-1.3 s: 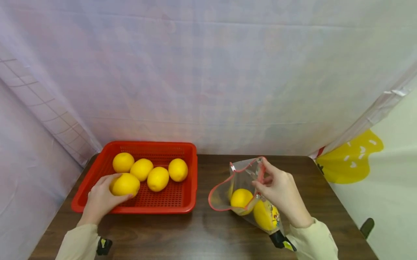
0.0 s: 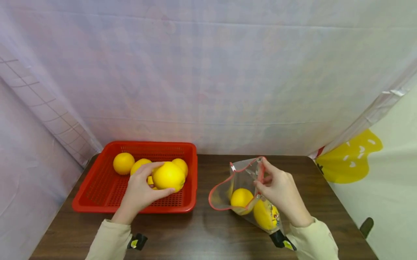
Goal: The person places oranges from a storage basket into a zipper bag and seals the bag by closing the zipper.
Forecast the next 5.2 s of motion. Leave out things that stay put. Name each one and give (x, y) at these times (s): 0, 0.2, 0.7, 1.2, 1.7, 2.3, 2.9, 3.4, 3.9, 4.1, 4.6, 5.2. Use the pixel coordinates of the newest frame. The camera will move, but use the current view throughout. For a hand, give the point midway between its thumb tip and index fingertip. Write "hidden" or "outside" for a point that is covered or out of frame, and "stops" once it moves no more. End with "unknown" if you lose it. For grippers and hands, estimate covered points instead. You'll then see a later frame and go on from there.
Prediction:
yellow-orange citrus fruit: (168, 177) (178, 176) (204, 179) (224, 184) (233, 192) (229, 182) (227, 194) (234, 196) stops
left hand: (177, 175) (187, 175) (212, 177) (232, 182) (240, 187) (237, 178) (239, 180) (204, 166) (179, 160) (175, 158) (174, 153) (176, 164)

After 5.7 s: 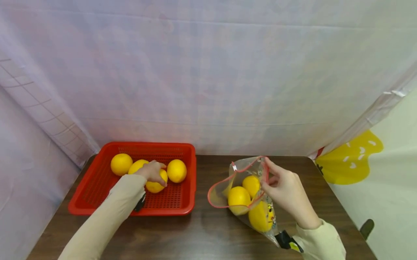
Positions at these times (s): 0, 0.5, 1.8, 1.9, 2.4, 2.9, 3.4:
yellow-orange citrus fruit: (156, 181) (157, 181) (153, 181) (152, 181) (152, 176) (165, 172) (188, 177)
left hand: (173, 174) (173, 177) (169, 177) (168, 176) (168, 171) (179, 168) (201, 172)

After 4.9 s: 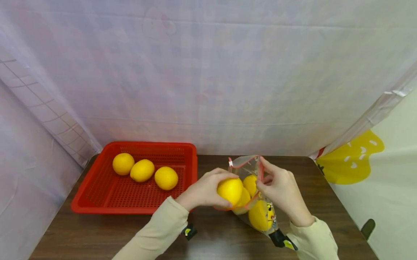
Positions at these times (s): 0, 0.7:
left hand: (241, 189) (228, 176)

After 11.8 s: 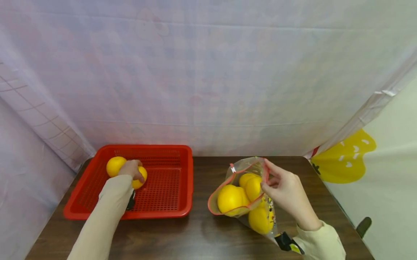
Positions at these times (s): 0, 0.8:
left hand: (151, 172) (155, 164)

